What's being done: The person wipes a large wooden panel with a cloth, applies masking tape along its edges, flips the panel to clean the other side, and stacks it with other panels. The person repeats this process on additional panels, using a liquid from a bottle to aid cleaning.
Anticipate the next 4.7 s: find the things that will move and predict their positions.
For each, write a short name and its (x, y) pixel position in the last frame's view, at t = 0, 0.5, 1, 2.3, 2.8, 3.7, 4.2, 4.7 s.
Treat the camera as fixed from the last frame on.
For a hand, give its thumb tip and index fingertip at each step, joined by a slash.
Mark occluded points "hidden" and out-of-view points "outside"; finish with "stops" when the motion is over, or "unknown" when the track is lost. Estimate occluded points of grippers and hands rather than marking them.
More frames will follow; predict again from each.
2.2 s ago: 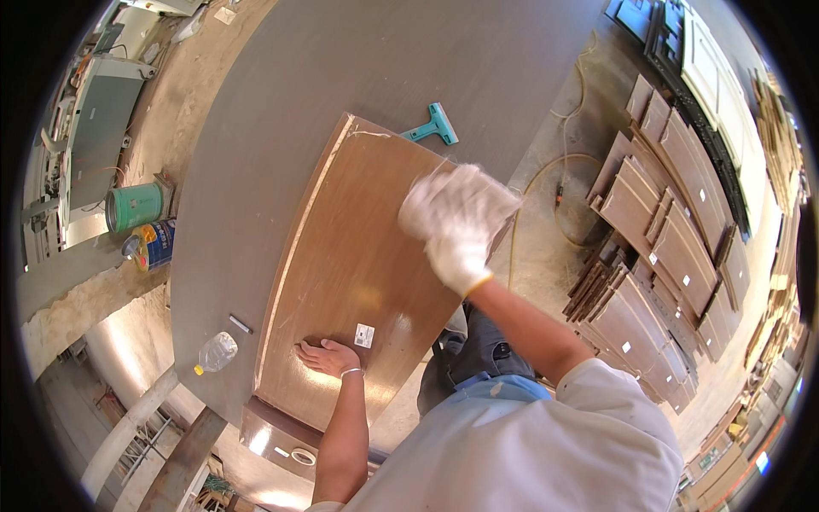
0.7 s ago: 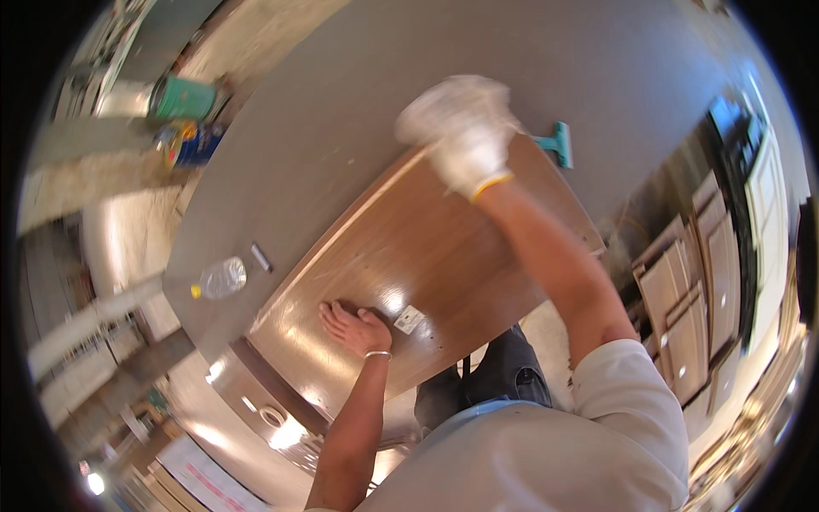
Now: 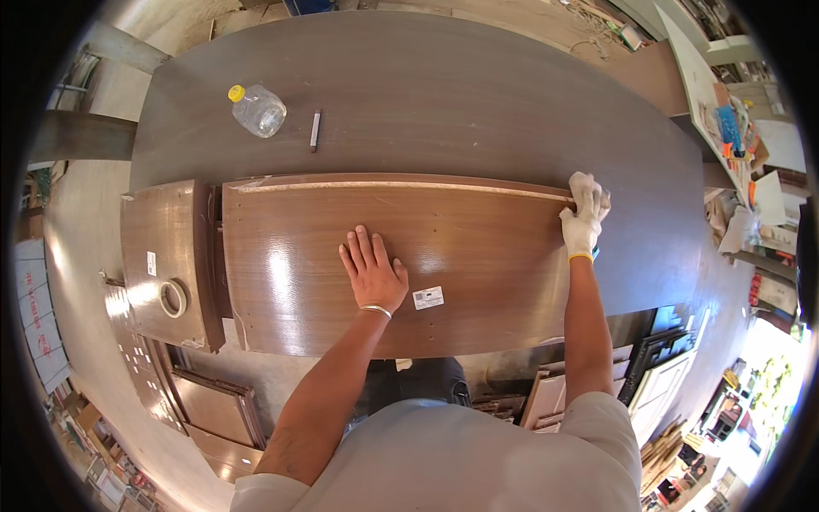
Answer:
beige cleaning cloth: (594, 201) (632, 216) (471, 184) (270, 345) (352, 322) (497, 323) (419, 322) (536, 338)
left hand: (396, 260)/(374, 233) (400, 259)/(379, 232) (418, 259)/(397, 231) (389, 313)/(384, 285) (409, 377)/(405, 356) (298, 298)/(289, 275) (290, 295)/(279, 271) (289, 296)/(276, 268)
right hand: (569, 212)/(587, 187) (650, 224)/(650, 210) (435, 193)/(444, 168) (283, 353)/(276, 344) (381, 356)/(363, 351) (491, 345)/(495, 326) (419, 350)/(420, 333) (508, 335)/(521, 329)

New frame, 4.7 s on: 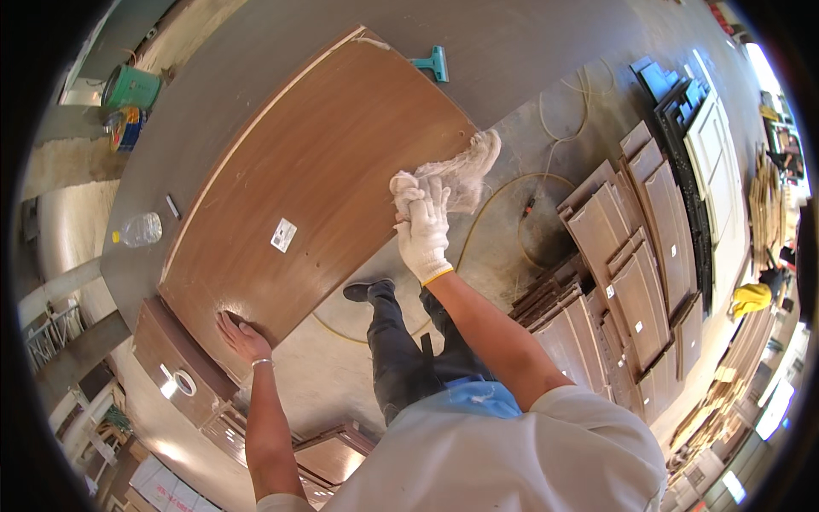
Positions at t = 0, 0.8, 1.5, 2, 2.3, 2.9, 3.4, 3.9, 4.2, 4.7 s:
beige cleaning cloth: (450, 179) (611, 232) (360, 245) (429, 173) (438, 168) (408, 159) (326, 77) (278, 232) (196, 288) (204, 250)
left hand: (239, 321)/(221, 310) (241, 299)/(221, 297) (239, 295)/(221, 292) (260, 293)/(236, 294) (265, 297)/(240, 296) (268, 297)/(243, 295) (278, 293)/(251, 291) (289, 387)/(267, 380) (311, 360)/(295, 356) (269, 371)/(267, 368)
right hand: (415, 202)/(420, 185) (644, 238)/(637, 207) (362, 243)/(354, 238) (388, 203)/(384, 174) (410, 206)/(392, 187) (405, 173)/(398, 153) (312, 112)/(319, 92) (301, 236)/(281, 227) (236, 298)/(222, 283) (240, 268)/(224, 250)

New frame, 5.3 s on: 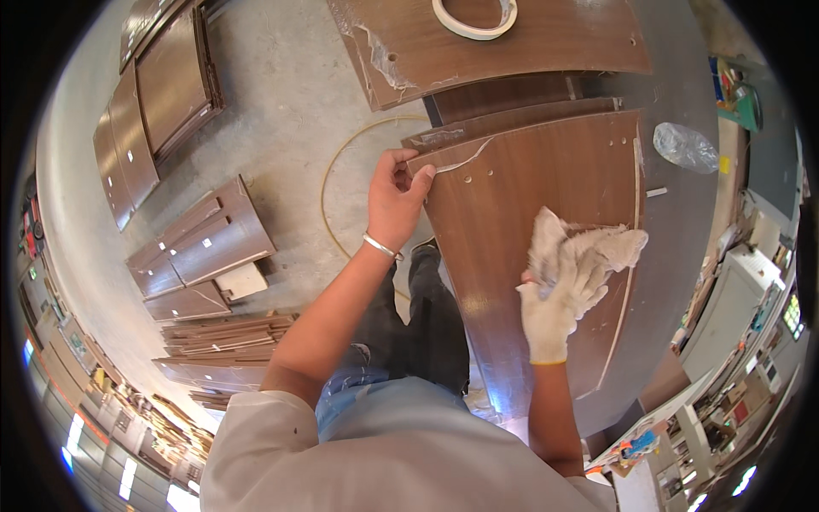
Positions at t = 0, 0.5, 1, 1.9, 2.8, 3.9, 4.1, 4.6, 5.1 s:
beige cleaning cloth: (578, 253) (563, 256) (563, 256) (563, 256) (563, 256) (563, 256) (564, 249) (499, 194) (429, 159)
left hand: (429, 169)/(416, 152) (458, 182)/(431, 162) (473, 189)/(441, 160) (472, 184)/(442, 159) (472, 186)/(441, 160) (456, 184)/(429, 163) (449, 183)/(426, 166) (459, 277)/(439, 239) (459, 276)/(443, 236)
right hand: (544, 276)/(569, 250) (444, 158)/(435, 152) (453, 160)/(445, 153) (457, 158)/(452, 150) (457, 159)/(455, 147) (488, 160)/(483, 146) (576, 245)/(598, 210) (472, 238)/(486, 192) (402, 197)/(406, 152)

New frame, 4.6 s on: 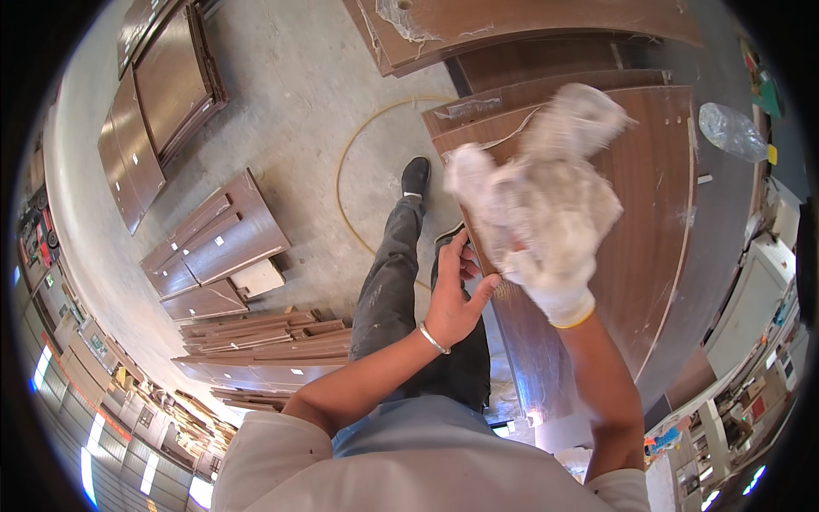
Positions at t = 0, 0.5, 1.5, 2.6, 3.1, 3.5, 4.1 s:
beige cleaning cloth: (540, 179) (456, 138) (612, 330) (435, 407) (553, 343) (531, 405) (521, 391)
left hand: (493, 277)/(469, 233) (493, 276)/(473, 229) (465, 238)/(444, 183) (514, 308)/(551, 318) (501, 286)/(551, 288) (485, 271)/(551, 280) unknown
right hand: (511, 233)/(528, 177) (426, 185)/(427, 128) (619, 368)/(621, 342) (458, 416)/(460, 420) (525, 353)/(535, 348) (523, 409)/(518, 405) (540, 402)/(549, 399)

